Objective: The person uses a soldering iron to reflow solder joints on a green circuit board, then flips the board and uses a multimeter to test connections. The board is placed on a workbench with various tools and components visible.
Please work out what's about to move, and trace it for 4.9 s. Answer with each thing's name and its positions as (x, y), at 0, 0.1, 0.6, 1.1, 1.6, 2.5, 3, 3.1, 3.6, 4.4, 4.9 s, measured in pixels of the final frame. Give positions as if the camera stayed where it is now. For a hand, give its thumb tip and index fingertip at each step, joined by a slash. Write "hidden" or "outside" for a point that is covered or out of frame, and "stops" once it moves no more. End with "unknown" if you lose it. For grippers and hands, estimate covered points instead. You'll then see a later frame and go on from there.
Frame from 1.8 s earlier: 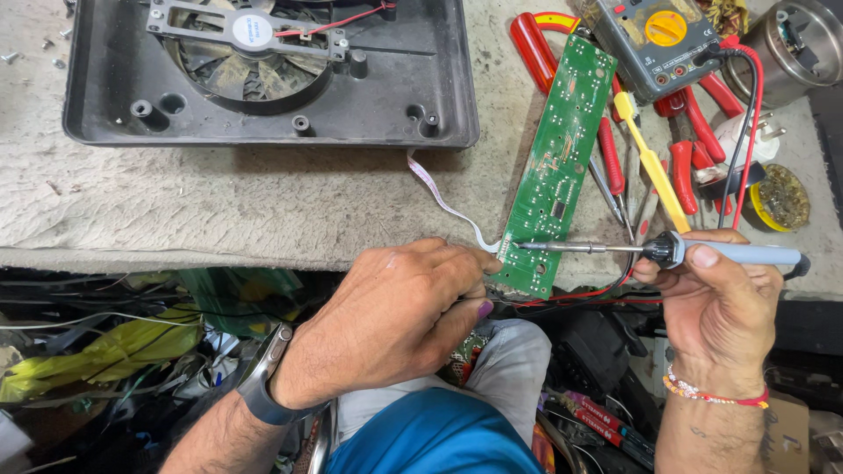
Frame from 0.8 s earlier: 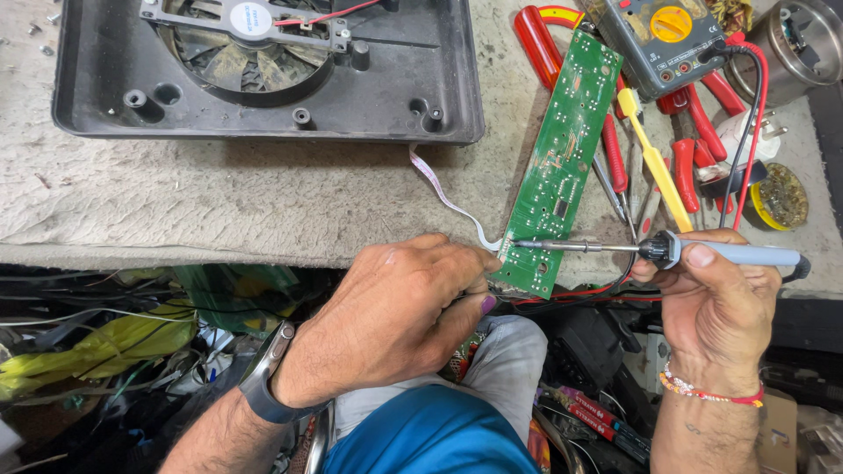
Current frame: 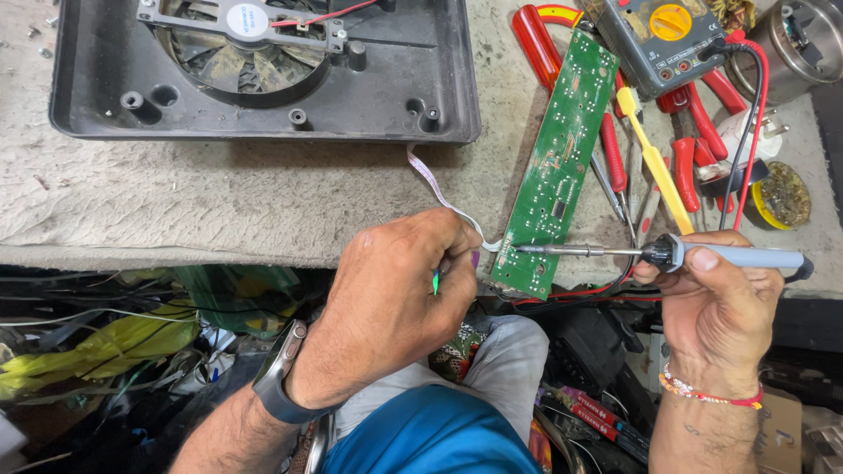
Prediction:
left hand: (466, 262)/(468, 251) (465, 266)/(467, 255) (464, 265)/(467, 253) (465, 259)/(466, 249) (468, 307)/(474, 273) (469, 310)/(478, 278) stops

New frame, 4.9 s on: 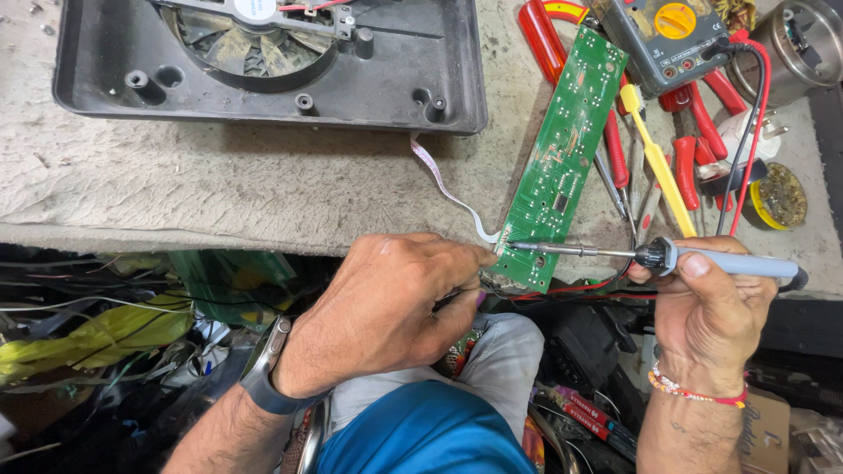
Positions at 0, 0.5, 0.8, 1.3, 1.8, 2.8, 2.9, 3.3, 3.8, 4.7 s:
grey-handled soldering iron: (659, 257) (658, 256) (674, 260) (835, 301) outside (806, 311) (796, 307) (676, 366) (631, 350) (627, 343)
long green circuit board: (558, 161) (560, 160) (560, 160) (565, 160) (572, 152) (570, 164) (566, 164) (584, 148) stops
small green solder wire pack: hidden hidden hidden (437, 287) (472, 194) (520, 68) stops
left hand: (472, 300)/(483, 271) (471, 302)/(458, 289) (470, 305)/(484, 268) (486, 288)/(492, 262) (590, 23)/outside (584, 135)/(566, 93) (587, 144)/(576, 95) (581, 153)/(578, 126) stops
right hand: (692, 266)/(678, 259) (694, 267)/(681, 262) (716, 273)/(702, 270) outside/(825, 356) outside (767, 332)/(799, 330) (780, 330)/(810, 326) (699, 400)/(701, 390) (655, 377)/(654, 361) (650, 364)/(647, 350)

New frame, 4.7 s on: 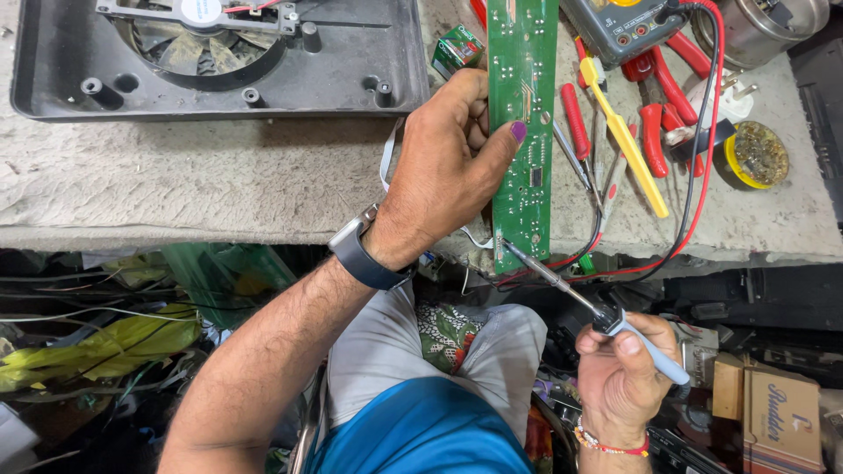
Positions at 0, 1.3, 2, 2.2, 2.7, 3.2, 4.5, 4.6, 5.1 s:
grey-handled soldering iron: (606, 320) (605, 317) (601, 326) (601, 328) (602, 331) (612, 333) (617, 351) stops
right hand: (630, 340)/(627, 325) (630, 336)/(626, 323) (622, 347)/(621, 331) (623, 347)/(623, 333) (623, 352)/(621, 336) (635, 353)/(630, 340) (642, 374)/(640, 361) (637, 370)/(638, 358) (638, 369)/(641, 356)

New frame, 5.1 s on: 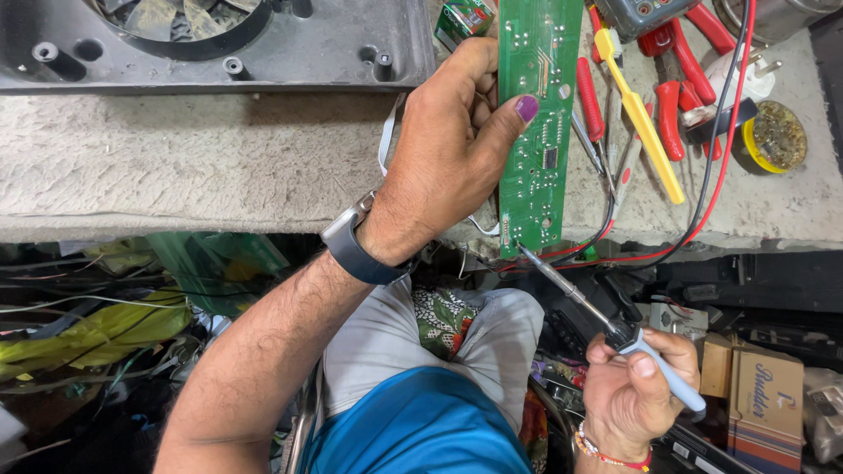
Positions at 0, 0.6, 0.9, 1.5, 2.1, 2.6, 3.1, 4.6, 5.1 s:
grey-handled soldering iron: (622, 337) (611, 339) (613, 343) (632, 348) (623, 353) (648, 337) (670, 342) (668, 352) (663, 354)
right hand: (642, 359)/(645, 345) (632, 364)/(636, 347) (634, 366)/(639, 348) (658, 378)/(664, 358) (622, 378)/(654, 359) (653, 366)/(683, 338) (667, 360)/(704, 339) (668, 371)/(702, 354) (662, 383)/(701, 359)

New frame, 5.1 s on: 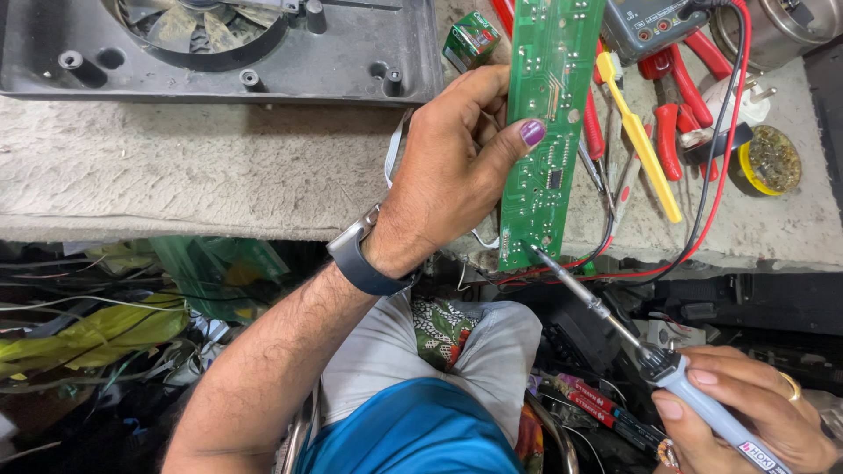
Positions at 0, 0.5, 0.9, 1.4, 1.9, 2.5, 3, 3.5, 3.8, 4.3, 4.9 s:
grey-handled soldering iron: (661, 366) (643, 374) (627, 372) (623, 369) (624, 365) (644, 360) (634, 351) (626, 348) (630, 343) (640, 351) (626, 344)
long green circuit board: (547, 126) (533, 124) stops
left hand: (535, 129)/(534, 81) (523, 122)/(513, 97) (523, 121)/(515, 101) (522, 121)/(515, 102) (524, 120)/(517, 93) (525, 122)/(515, 94) (524, 122)/(515, 91) (527, 120)/(522, 81) stops
right hand: (660, 394)/(698, 372) (638, 395)/(676, 378) (630, 395)/(661, 374) (629, 392)/(660, 370) (632, 390)/(655, 367) (653, 386)/(678, 371) (635, 378)/(668, 363) (626, 379)/(663, 357) (632, 372)/(660, 355) (650, 379)/(678, 360) (630, 370)/(658, 354)

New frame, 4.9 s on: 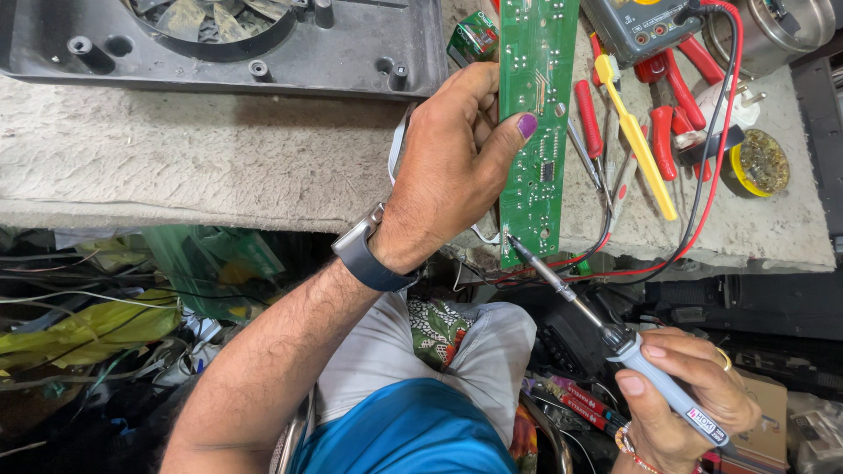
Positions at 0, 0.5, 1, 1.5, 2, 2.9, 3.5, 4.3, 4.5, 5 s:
grey-handled soldering iron: (622, 344) (627, 345) (624, 345) (623, 348) (629, 346) (639, 346) (645, 340) (630, 353) stops
right hand: (625, 369)/(652, 354) (629, 370)/(655, 356) (629, 370)/(656, 356) (626, 371)/(652, 358) (635, 376)/(662, 360) (641, 373)/(677, 356) (646, 366)/(682, 350) (629, 374)/(659, 368) stops

